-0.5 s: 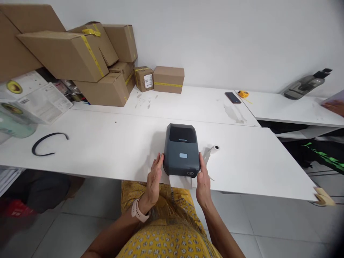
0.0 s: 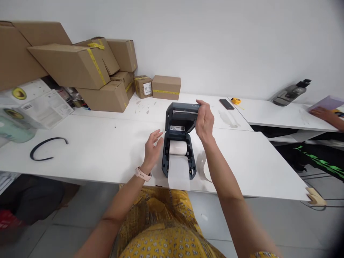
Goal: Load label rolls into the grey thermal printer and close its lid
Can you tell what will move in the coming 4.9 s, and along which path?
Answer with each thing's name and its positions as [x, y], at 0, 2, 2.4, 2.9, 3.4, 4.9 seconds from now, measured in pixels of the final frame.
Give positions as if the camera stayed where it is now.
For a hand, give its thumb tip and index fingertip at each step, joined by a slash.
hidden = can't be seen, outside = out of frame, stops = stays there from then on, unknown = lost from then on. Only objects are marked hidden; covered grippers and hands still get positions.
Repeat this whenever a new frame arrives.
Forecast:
large white label roll: [178, 148] [214, 134] [197, 139] [198, 142] stops
small white label roll with dark core: [211, 152] [211, 152] [211, 152] [211, 152] [203, 141] [177, 152]
left hand: [163, 138]/[160, 130] [169, 141]/[164, 132] [169, 141]/[164, 133] [169, 141]/[166, 136] [169, 141]/[166, 135] [172, 141]/[167, 134]
right hand: [203, 105]/[195, 101] [209, 131]/[210, 129] [193, 144]/[194, 134] [210, 155]/[209, 148] [207, 145]/[195, 138] [173, 152]/[173, 147]

